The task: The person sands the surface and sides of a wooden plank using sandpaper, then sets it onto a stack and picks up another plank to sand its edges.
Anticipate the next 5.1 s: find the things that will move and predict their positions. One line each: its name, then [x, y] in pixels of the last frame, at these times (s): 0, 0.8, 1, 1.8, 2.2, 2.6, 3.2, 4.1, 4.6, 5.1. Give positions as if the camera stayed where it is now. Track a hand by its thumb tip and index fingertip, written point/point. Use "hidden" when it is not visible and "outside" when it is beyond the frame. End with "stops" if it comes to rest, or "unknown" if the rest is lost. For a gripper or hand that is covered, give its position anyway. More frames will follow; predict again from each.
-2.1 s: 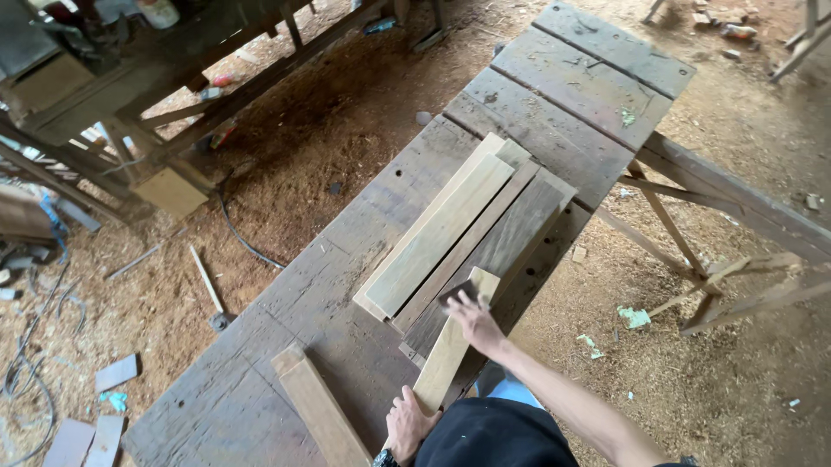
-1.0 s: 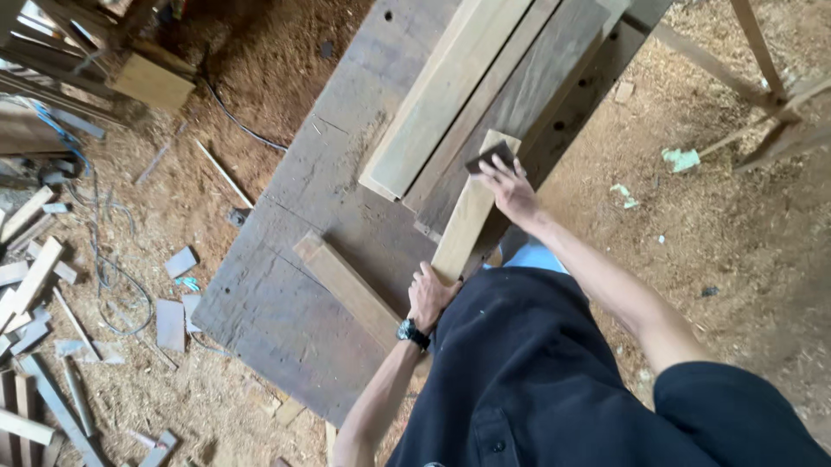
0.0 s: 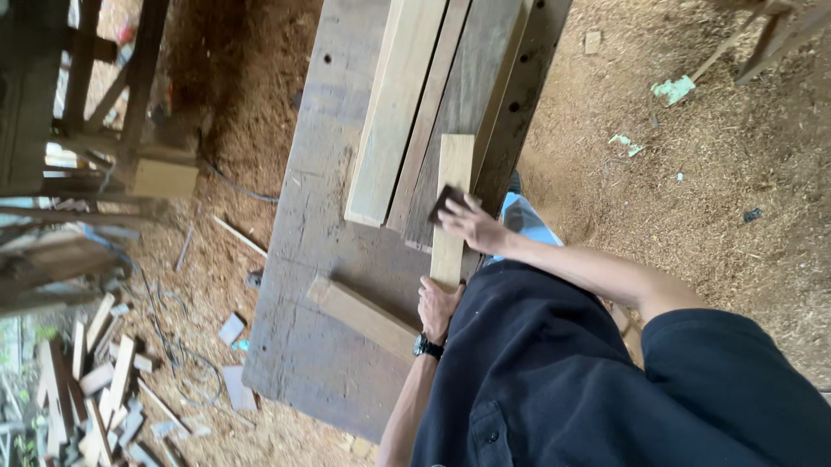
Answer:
dark brown sandpaper: [449, 206] [452, 167] [456, 117] [463, 217] [453, 162] [478, 128] [470, 158] [467, 138] [484, 133] [479, 123]
pale yellow wooden plank: [452, 215] [452, 213] [453, 204] [471, 194] [464, 197] [470, 197] [458, 222] [458, 222] [458, 222] [463, 203]
left hand: [465, 286]/[429, 284] [467, 280]/[431, 279] [469, 276]/[435, 277] [477, 268]/[443, 265] [477, 267]/[442, 266] [478, 268]/[443, 267] [426, 308]/[415, 263] [326, 462]/[313, 434] [394, 222]/[391, 211] [476, 238]/[448, 210]
right hand: [457, 228]/[438, 227] [462, 180]/[442, 183] [458, 142]/[439, 142] [472, 228]/[457, 231] [457, 182]/[444, 173] [477, 153]/[466, 143] [482, 179]/[462, 175] [480, 157]/[462, 155] [489, 145]/[474, 145] [483, 130]/[461, 120]

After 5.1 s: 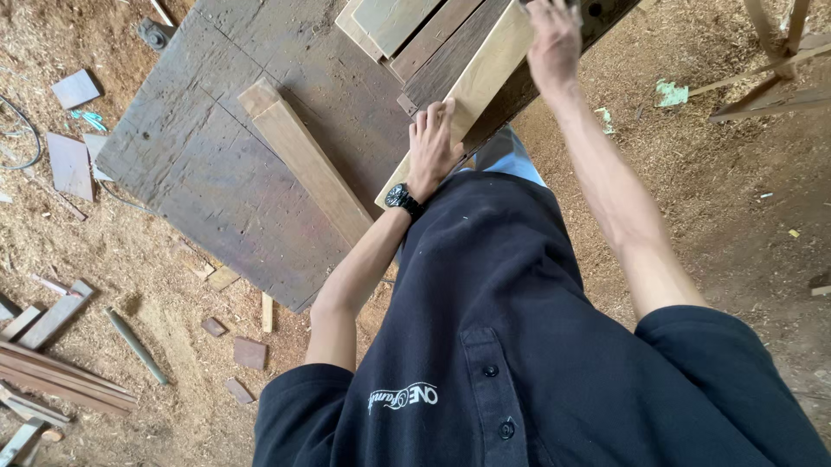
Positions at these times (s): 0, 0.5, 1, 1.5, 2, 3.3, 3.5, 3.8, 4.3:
dark brown sandpaper: [543, 5] outside outside outside [514, 8] [511, 22] [463, 101] outside [540, 8]
left hand: [459, 146]/[447, 98] [462, 145]/[446, 97] [459, 145]/[443, 99] [459, 150]/[443, 106] [452, 156]/[445, 107] [426, 129]/[414, 146] stops
right hand: [541, 17]/outside [554, 14]/outside [542, 14]/outside [539, 15]/[515, 0] [521, 43]/[499, 32] [493, 33]/[486, 47] [450, 112]/[458, 127] outside [510, 28]/[511, 41]

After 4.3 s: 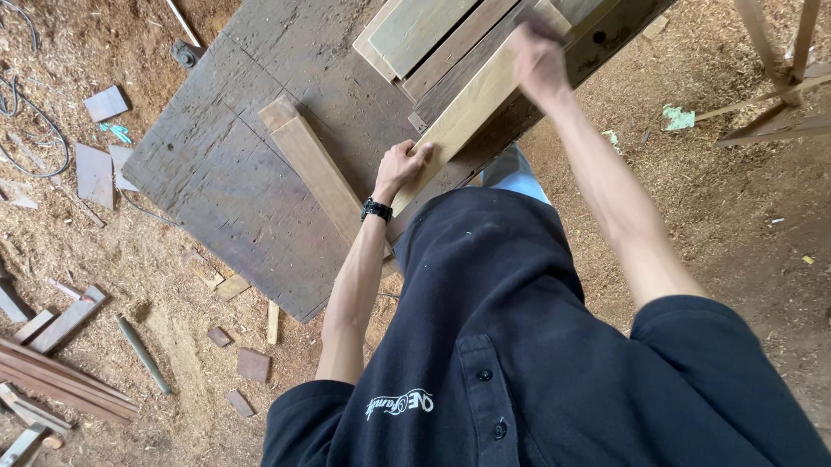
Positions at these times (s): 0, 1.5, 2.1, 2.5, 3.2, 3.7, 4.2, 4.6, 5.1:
dark brown sandpaper: [541, 29] [471, 122] [470, 97] [567, 13] outside [500, 46] [454, 117] [500, 49] [534, 17]
right hand: [513, 47]/[513, 59] [465, 128]/[469, 144] [460, 102]/[467, 125] outside [538, 2]/[528, 11] [485, 62]/[494, 83] [448, 135]/[442, 141] [475, 56]/[476, 69] [505, 28]/[506, 39]

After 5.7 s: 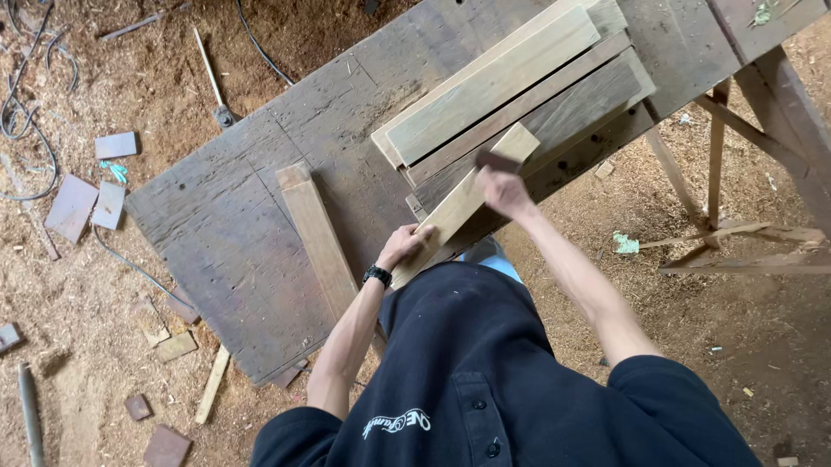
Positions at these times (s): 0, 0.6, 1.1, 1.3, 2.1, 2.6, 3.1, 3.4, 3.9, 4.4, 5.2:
dark brown sandpaper: [497, 163] [467, 194] [466, 202] [470, 195] [507, 154] [491, 173] [472, 207] [541, 148] [508, 157] [457, 200] [475, 149]
pale yellow wooden plank: [458, 206] [460, 201] [459, 201] [461, 200] [461, 203] [463, 206] [468, 203] [468, 202] [465, 195] [461, 192] [459, 175]
left hand: [429, 227]/[423, 238] [427, 226]/[423, 236] [428, 225]/[421, 236] [428, 226]/[423, 237] [433, 227]/[430, 236] [436, 228]/[434, 237] [436, 227]/[433, 235] [438, 227]/[434, 237] [434, 225]/[415, 246] [430, 224]/[412, 248] [429, 209]/[412, 237]
right hand: [486, 172]/[487, 185] [462, 208]/[458, 210] [452, 215]/[456, 223] [457, 208]/[468, 214] [488, 163]/[489, 186] [481, 186]/[489, 209] [462, 218]/[470, 230] [516, 154]/[518, 163] [497, 172]/[497, 177] [453, 212]/[454, 219] [470, 166]/[469, 168]

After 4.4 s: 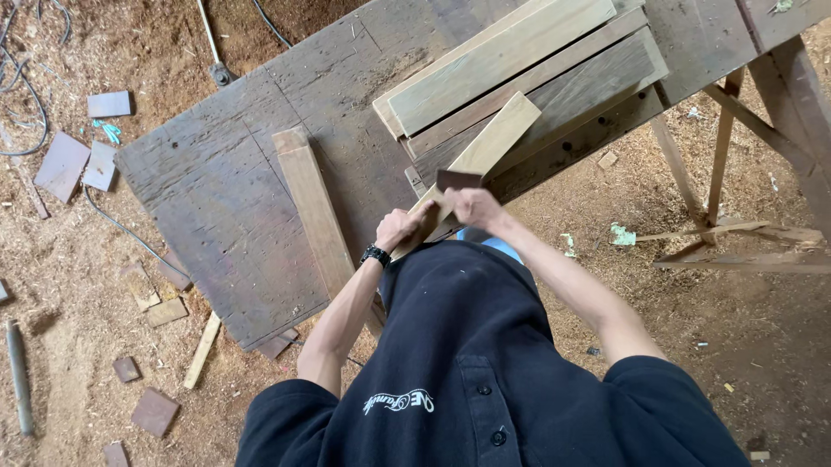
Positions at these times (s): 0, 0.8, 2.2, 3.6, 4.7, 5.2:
dark brown sandpaper: [458, 182] [481, 131] [509, 53] [500, 54] [495, 74] [473, 91]
pale yellow wooden plank: [464, 174] [464, 155] [442, 131] [442, 137] [478, 112] [494, 94]
left hand: [430, 204]/[408, 228] [430, 188]/[411, 217] [386, 176]/[360, 197] [391, 177]/[365, 198] [415, 159]/[387, 175] [428, 141]/[413, 158]
right hand: [454, 193]/[454, 201] [475, 147]/[473, 150] [492, 70]/[495, 67] [487, 72]/[490, 76] [493, 89]/[489, 96] [473, 110]/[467, 110]

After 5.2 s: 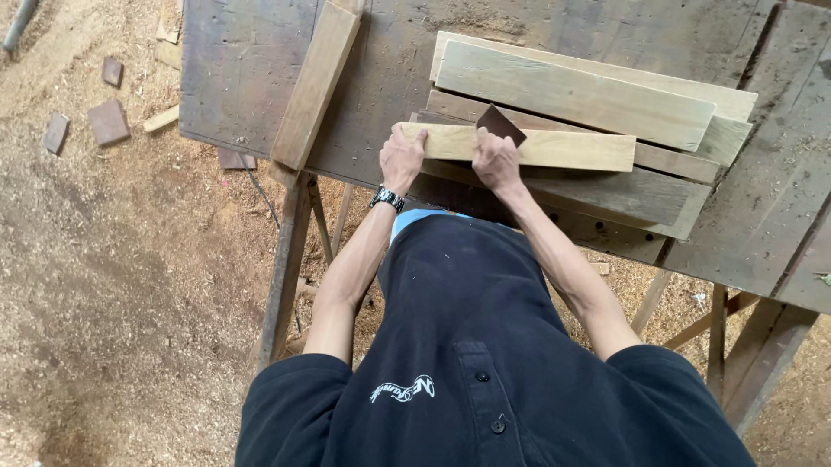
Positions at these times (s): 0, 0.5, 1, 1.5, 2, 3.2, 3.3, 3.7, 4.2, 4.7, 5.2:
dark brown sandpaper: [500, 127] [557, 142] [609, 162] [457, 182] [483, 190] [489, 191] [451, 189] [496, 201] [429, 185] [405, 182] [407, 175]
pale yellow wooden plank: [515, 147] [513, 154] [504, 166] [499, 180] [486, 190] [454, 191] [457, 191] [457, 196] [459, 189] [455, 190] [454, 182]
left hand: [424, 132]/[403, 132] [423, 142]/[399, 136] [420, 178]/[406, 140] [419, 196]/[421, 149] [408, 206]/[413, 161] [370, 215]/[382, 164] [373, 214]/[385, 164] [376, 216]/[393, 161] [377, 213]/[394, 161] [370, 212]/[384, 166] [369, 213]/[383, 165]
right hand: [483, 143]/[480, 137] [531, 137]/[525, 147] [585, 151]/[584, 157] [440, 194]/[442, 199] [461, 183]/[462, 186] [466, 173]/[462, 181] [430, 180]/[427, 187] [478, 174]/[472, 187] [409, 184]/[406, 197] [388, 185]/[390, 187] [384, 178]/[390, 180]

